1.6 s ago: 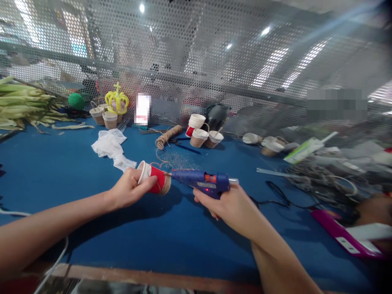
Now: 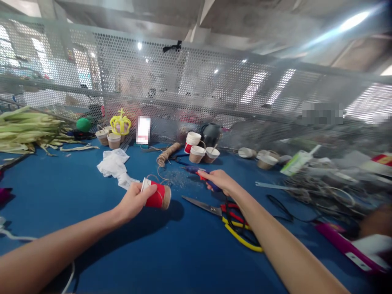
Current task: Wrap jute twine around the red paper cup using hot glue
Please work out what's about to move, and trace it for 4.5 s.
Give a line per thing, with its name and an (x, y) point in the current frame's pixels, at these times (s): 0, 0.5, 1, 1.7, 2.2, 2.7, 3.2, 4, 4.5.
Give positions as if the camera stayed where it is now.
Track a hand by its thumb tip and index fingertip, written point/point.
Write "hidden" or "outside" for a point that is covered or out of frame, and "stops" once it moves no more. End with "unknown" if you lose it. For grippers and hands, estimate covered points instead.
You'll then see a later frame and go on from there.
red paper cup partly wrapped in twine: (156, 195) (158, 200) (160, 204) (164, 210) (163, 210) (163, 209) (163, 210) (162, 204) (159, 199)
jute twine strand: (159, 174) (159, 174) (160, 186) (165, 187) (176, 190) (174, 189) (170, 189) (174, 187) (170, 191)
right hand: (197, 170)/(203, 181) (183, 174)/(183, 179) (162, 191)/(163, 195) (168, 193)/(168, 195) (176, 185)/(177, 187) (173, 187)/(175, 190) (170, 192)/(172, 194) (179, 177)/(177, 188) (173, 197)/(178, 205)

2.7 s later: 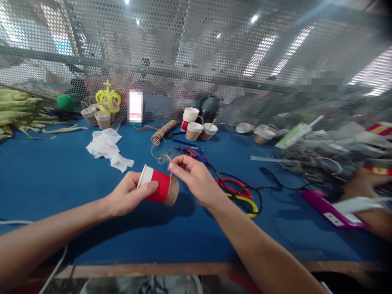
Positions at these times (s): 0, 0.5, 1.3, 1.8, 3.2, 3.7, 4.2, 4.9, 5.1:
red paper cup partly wrapped in twine: (159, 186) (158, 187) (158, 181) (155, 177) (155, 184) (154, 181) stops
blue hot glue gun: (192, 152) (192, 152) (192, 152) (192, 152) (193, 149) (198, 155) (190, 170) (191, 173) (192, 175)
jute twine strand: (170, 167) (166, 166) (169, 164) (166, 168) (153, 156) stops
left hand: (160, 183)/(159, 195) (156, 189)/(151, 204) (154, 190)/(150, 203) (160, 178)/(163, 180) (159, 175)/(153, 188) (156, 174)/(149, 187) (156, 172)/(147, 183) stops
right hand: (169, 165)/(170, 167) (166, 169)/(167, 171) (175, 154)/(173, 165) (169, 174)/(174, 182) (194, 153)/(195, 152) (192, 167)/(194, 173) (188, 182)/(193, 190) (187, 185)/(192, 193) (187, 185)/(193, 194)

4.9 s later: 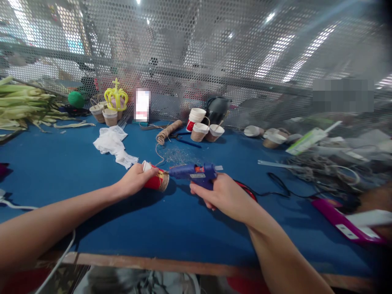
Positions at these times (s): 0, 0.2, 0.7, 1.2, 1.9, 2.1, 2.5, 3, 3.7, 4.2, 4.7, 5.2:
blue hot glue gun: (195, 173) (196, 174) (196, 176) (197, 177) (196, 174) (197, 177) (196, 181) (196, 180) (195, 173) (197, 177) (196, 184) (196, 175)
left hand: (160, 169)/(151, 179) (160, 169)/(150, 179) (160, 170)/(151, 180) (160, 170)/(152, 181) (159, 170)/(150, 180) (159, 170)/(150, 180) (160, 169)/(153, 179) (160, 169)/(153, 180) (159, 171)/(151, 183) (159, 170)/(154, 182) (160, 170)/(158, 181) (159, 171)/(152, 183)
right hand: (190, 185)/(194, 193) (190, 185)/(196, 194) (192, 187)/(197, 195) (192, 188)/(198, 196) (191, 185)/(197, 196) (192, 189)/(197, 197) (192, 192)/(199, 202) (192, 192)/(199, 202) (190, 184)/(197, 196) (192, 188)/(197, 197) (191, 193)/(202, 206) (192, 185)/(198, 195)

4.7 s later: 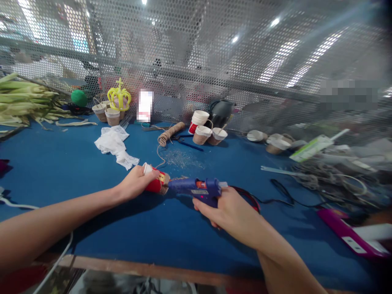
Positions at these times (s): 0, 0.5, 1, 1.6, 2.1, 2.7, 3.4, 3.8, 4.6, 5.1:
red paper cup partly wrapped in twine: (156, 180) (157, 181) (157, 182) (155, 175) (157, 175) (162, 174) (160, 175) (157, 172) (159, 166) (165, 154)
blue hot glue gun: (197, 189) (198, 179) (195, 174) (204, 152) (198, 157) (207, 156) stops
jute twine strand: (159, 156) (159, 156) (159, 156) (159, 156) (159, 156) (159, 152) (173, 158) (170, 160) (167, 154) (170, 145)
left hand: (161, 173)/(159, 184) (159, 173)/(152, 185) (160, 175)/(153, 187) (158, 167)/(156, 179) (158, 170)/(156, 183) (166, 175)/(153, 185) (164, 170)/(159, 180) (162, 170)/(157, 180) (163, 168)/(155, 179) (169, 151)/(168, 158)
right hand: (192, 198)/(203, 212) (194, 190)/(199, 200) (191, 185)/(195, 195) (204, 151)/(206, 162) (197, 154)/(199, 161) (156, 154)/(155, 156) (171, 144)/(171, 145) (168, 147)/(168, 149) (165, 149)/(165, 152) (171, 139)/(170, 142)

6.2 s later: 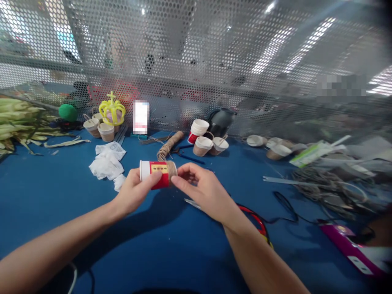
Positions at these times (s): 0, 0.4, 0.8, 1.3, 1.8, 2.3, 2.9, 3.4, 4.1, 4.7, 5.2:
red paper cup partly wrapped in twine: (158, 174) (160, 179) (163, 180) (161, 185) (159, 181) (159, 179) (156, 177) (153, 182) stops
blue hot glue gun: (209, 176) (209, 176) (209, 176) (209, 176) (209, 176) (206, 160) (211, 174) (190, 184) (187, 187) stops
jute twine strand: (168, 163) hidden hidden hidden (147, 164) stops
left hand: (163, 171)/(169, 172) (164, 168)/(170, 172) (170, 183)/(171, 185) (170, 183)/(168, 191) (168, 179)/(166, 186) (166, 178)/(164, 184) (162, 175)/(156, 184) (157, 176)/(158, 182) (159, 176)/(161, 181) (160, 176)/(161, 181) (158, 177)/(158, 184)
right hand: (172, 177)/(175, 179) (176, 187)/(181, 191) (182, 175)/(175, 172) (174, 181)/(160, 179) (217, 171)/(220, 175) (208, 175)/(209, 173) (198, 184)/(206, 193) (184, 192)/(191, 203) (183, 195)/(188, 205) stops

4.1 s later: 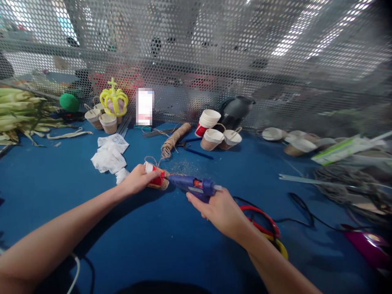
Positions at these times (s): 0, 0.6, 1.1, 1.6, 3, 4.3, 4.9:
left hand: (163, 172)/(165, 177) (164, 172)/(166, 176) (161, 172)/(162, 179) (161, 173)/(162, 179) (161, 173)/(162, 178) (162, 173)/(164, 178) (162, 174)/(154, 184)

